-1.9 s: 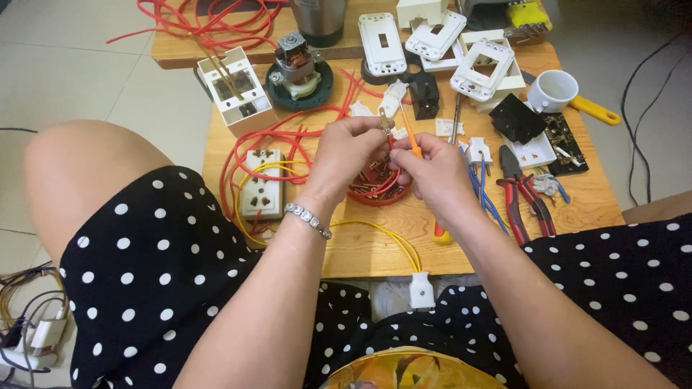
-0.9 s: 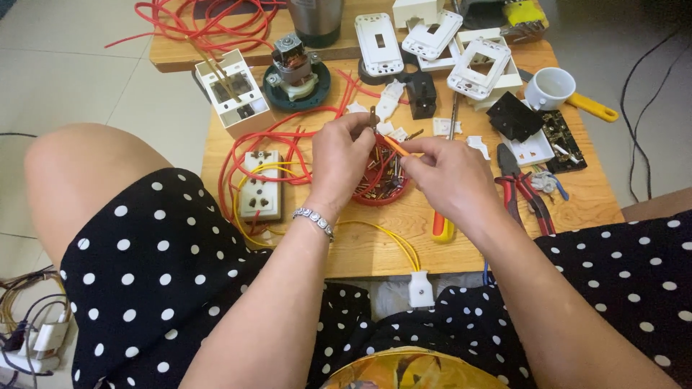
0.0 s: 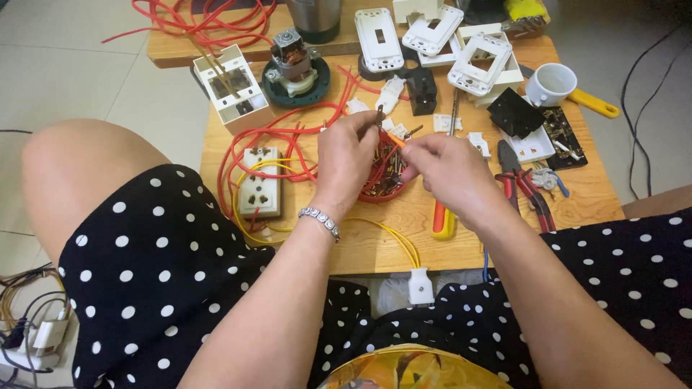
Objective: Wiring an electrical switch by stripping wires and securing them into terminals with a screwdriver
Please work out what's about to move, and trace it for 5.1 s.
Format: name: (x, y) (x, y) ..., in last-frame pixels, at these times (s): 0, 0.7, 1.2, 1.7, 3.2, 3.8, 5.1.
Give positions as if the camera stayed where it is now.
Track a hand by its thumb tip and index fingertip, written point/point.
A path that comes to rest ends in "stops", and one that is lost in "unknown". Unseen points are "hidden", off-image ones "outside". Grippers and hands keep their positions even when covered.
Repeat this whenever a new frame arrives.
left hand: (368, 130)/(378, 117) (371, 127)/(378, 114) (377, 134)/(383, 116) (375, 136)/(383, 117) (378, 144)/(382, 122) stops

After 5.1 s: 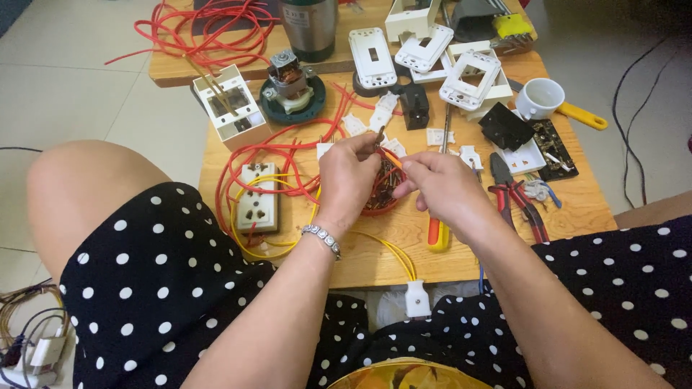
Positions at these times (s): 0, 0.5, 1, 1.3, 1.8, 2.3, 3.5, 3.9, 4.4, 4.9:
red wire with brass plug pins: (384, 153) (382, 154) (383, 154) (383, 153) (383, 154) (385, 153) (370, 151) stops
left hand: (372, 161)/(377, 139) (371, 160)/(377, 139) (373, 161)/(379, 139) (373, 161)/(378, 140) (374, 161)/(377, 141) (373, 161)/(379, 142) (365, 137)/(362, 127) (358, 135)/(357, 128) (368, 139)/(364, 120) (372, 146)/(373, 125)
right hand: (410, 167)/(404, 165) (411, 170)/(405, 173) (410, 175)/(406, 168) (408, 171)/(403, 171) (406, 180)/(400, 168) (410, 176)/(404, 171) (410, 161)/(405, 150) (407, 161)/(402, 149) (404, 170)/(400, 151) (402, 168)/(395, 152)

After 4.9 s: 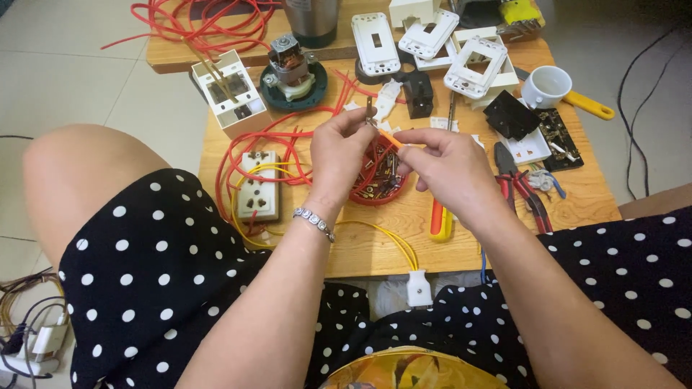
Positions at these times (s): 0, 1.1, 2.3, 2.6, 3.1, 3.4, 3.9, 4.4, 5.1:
small orange screwdriver: (393, 140) (398, 146) (396, 153) (395, 150) (397, 154) (399, 152) (403, 158) (397, 149) (413, 142)
left hand: (375, 135)/(376, 112) (375, 137)/(379, 122) (375, 142)/(377, 128) (375, 140)/(378, 126) (374, 141)/(377, 128) (376, 140)/(380, 125) (376, 140)/(381, 126) (373, 134)/(376, 119) (371, 116)/(373, 110)
right hand: (406, 157)/(399, 140) (415, 156)/(403, 148) (409, 156)/(400, 158) (408, 158)/(399, 154) (406, 155)/(399, 156) (408, 154)/(398, 153) (405, 152)/(398, 157) (412, 147)/(416, 148) (384, 152)/(391, 150)

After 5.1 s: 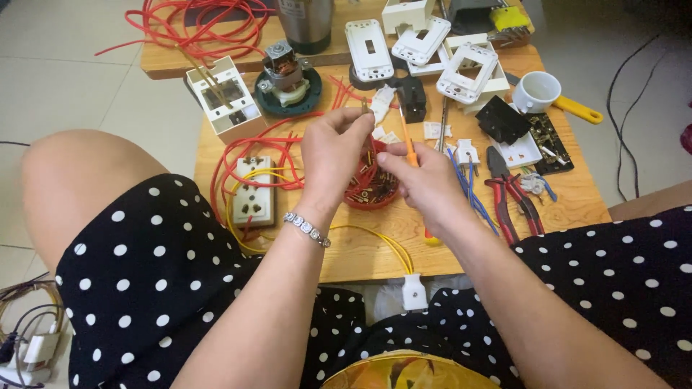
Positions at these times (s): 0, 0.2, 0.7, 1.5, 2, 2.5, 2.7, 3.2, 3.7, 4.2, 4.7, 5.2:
small orange screwdriver: (410, 147) (407, 143) (419, 140) (410, 134) (403, 138) (402, 139) (403, 138) (393, 144) (402, 134) (422, 129) (414, 155) (415, 156)
red wire with brass plug pins: (372, 145) (371, 143) (370, 146) (375, 152) (376, 146) (373, 145) (374, 144) (373, 147) (381, 150) (392, 161) (346, 125) (346, 117)
left hand: (368, 122)/(369, 116) (363, 116)/(362, 109) (351, 103)/(351, 103) (370, 109)/(363, 112) (377, 113)/(373, 116) (367, 118)/(365, 123) (365, 113)/(370, 120) (360, 117)/(366, 127) (356, 101)/(353, 117) (381, 172)/(381, 166) (354, 142)/(350, 145) (354, 143)/(349, 141)
right hand: (380, 158)/(388, 155) (377, 156)/(382, 148) (393, 145)/(397, 147) (390, 137)/(391, 142) (375, 151)/(381, 157) (372, 156)/(379, 157) (375, 152)/(379, 148) (367, 159)/(371, 156) (381, 150)/(383, 152) (398, 139)/(403, 145) (404, 170)/(408, 165) (404, 176)/(404, 173)

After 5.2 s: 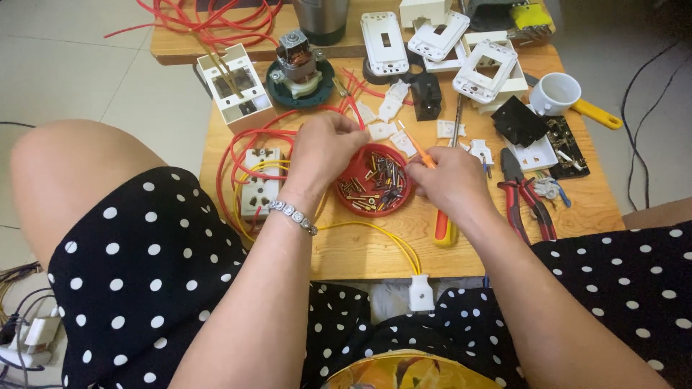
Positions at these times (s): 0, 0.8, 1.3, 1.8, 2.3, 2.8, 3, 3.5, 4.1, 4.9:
small orange screwdriver: (423, 153) (491, 134) (487, 138) (422, 129) (432, 119) (428, 110) (449, 131) (428, 151) (428, 115) (429, 104)
red wire with brass plug pins: (355, 112) (389, 149) (387, 146) (388, 143) (377, 134) (387, 135) (386, 133) (387, 135) (380, 131) (384, 151)
white plug housing half: (390, 106) (390, 106) (390, 106) (390, 106) (390, 106) (390, 106) (402, 151) (411, 159) (402, 141) (380, 119)
white plug housing half: (398, 91) (398, 91) (398, 91) (398, 91) (398, 91) (403, 103) (417, 132) (415, 137) stops
white plug housing half: (403, 142) (403, 142) (403, 142) (403, 142) (403, 142) (403, 142) (414, 176) (415, 190) stops
left hand: (362, 139)/(357, 137) (383, 150)/(376, 149) (380, 149)/(379, 147) (386, 165)/(378, 158) (382, 147)/(373, 150) (386, 158)/(380, 153) (382, 155)/(379, 153) (384, 154)/(379, 148) (398, 118)/(393, 141) (387, 131)/(382, 115)
right hand: (412, 173)/(411, 170) (485, 153)/(487, 152) (473, 162)/(489, 150) (428, 144)/(430, 124) (443, 126)/(439, 120) (448, 117)/(439, 109) (472, 130)/(465, 124) (434, 170)/(442, 153) (422, 148)/(428, 128) (405, 134)/(426, 126)

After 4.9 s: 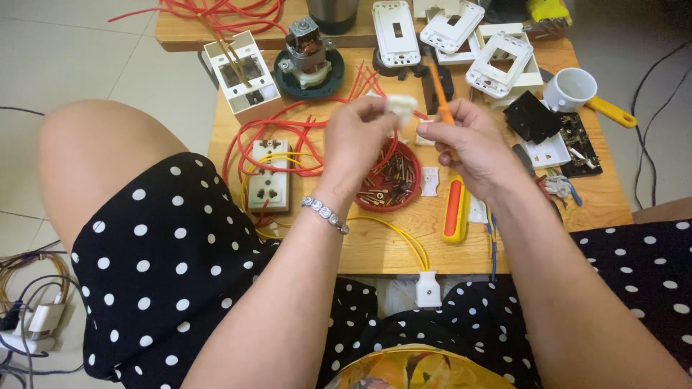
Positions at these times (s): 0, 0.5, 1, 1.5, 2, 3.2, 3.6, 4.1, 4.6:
small orange screwdriver: (441, 97) (436, 117) (444, 112) (427, 108) (427, 110) (434, 107) (427, 111) (431, 106) (428, 104)
red wire with brass plug pins: (394, 144) (399, 153) (418, 135) (403, 115) (396, 118) stops
white plug housing half: (400, 108) (399, 123) (406, 110) (381, 99) (382, 96) (385, 92) (383, 98) (381, 87) (384, 82)
left hand: (397, 124)/(393, 108) (394, 137)/(394, 139) (407, 127)/(405, 125) (375, 107)/(367, 88) (381, 107)/(378, 81) (396, 95)/(380, 79) (394, 96)/(378, 77) (391, 84)/(382, 76) (383, 86)/(387, 72)
right hand: (416, 127)/(436, 120) (409, 136)/(410, 144) (419, 125)/(425, 121) (404, 121)/(406, 115) (398, 130)/(406, 118) (399, 126)/(415, 118) (400, 130)/(410, 123) (399, 124)/(408, 115) (398, 121)/(406, 113)

